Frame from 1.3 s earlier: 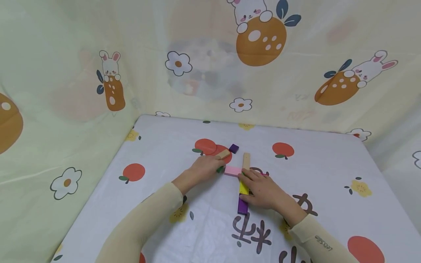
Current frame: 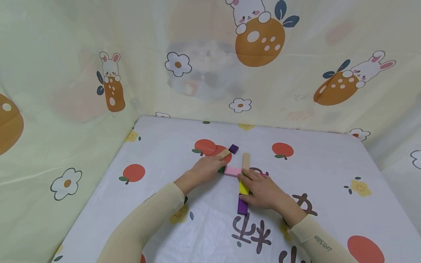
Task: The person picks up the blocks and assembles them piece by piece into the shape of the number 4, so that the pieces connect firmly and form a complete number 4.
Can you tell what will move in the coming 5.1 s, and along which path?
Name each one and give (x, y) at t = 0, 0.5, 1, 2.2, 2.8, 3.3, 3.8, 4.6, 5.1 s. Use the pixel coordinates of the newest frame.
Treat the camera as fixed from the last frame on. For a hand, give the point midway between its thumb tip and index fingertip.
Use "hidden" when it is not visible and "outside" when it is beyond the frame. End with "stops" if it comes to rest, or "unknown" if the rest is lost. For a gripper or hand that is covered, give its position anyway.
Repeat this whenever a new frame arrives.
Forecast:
left hand: (229, 166) (229, 166) (230, 170) (235, 179) (236, 182) stops
right hand: (244, 184) (244, 184) (245, 184) (244, 184) (244, 182) (232, 154) (222, 153) (225, 153) (229, 158)

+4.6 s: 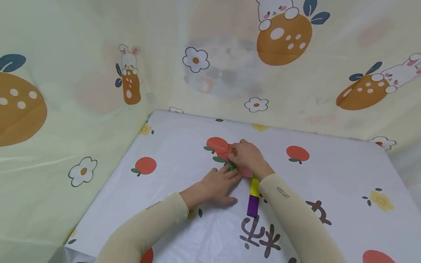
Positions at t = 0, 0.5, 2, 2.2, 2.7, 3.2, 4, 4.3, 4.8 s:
right hand: (237, 153) (242, 158) (246, 151) (249, 147) (252, 147) (252, 149) (253, 146) (252, 148) (253, 150)

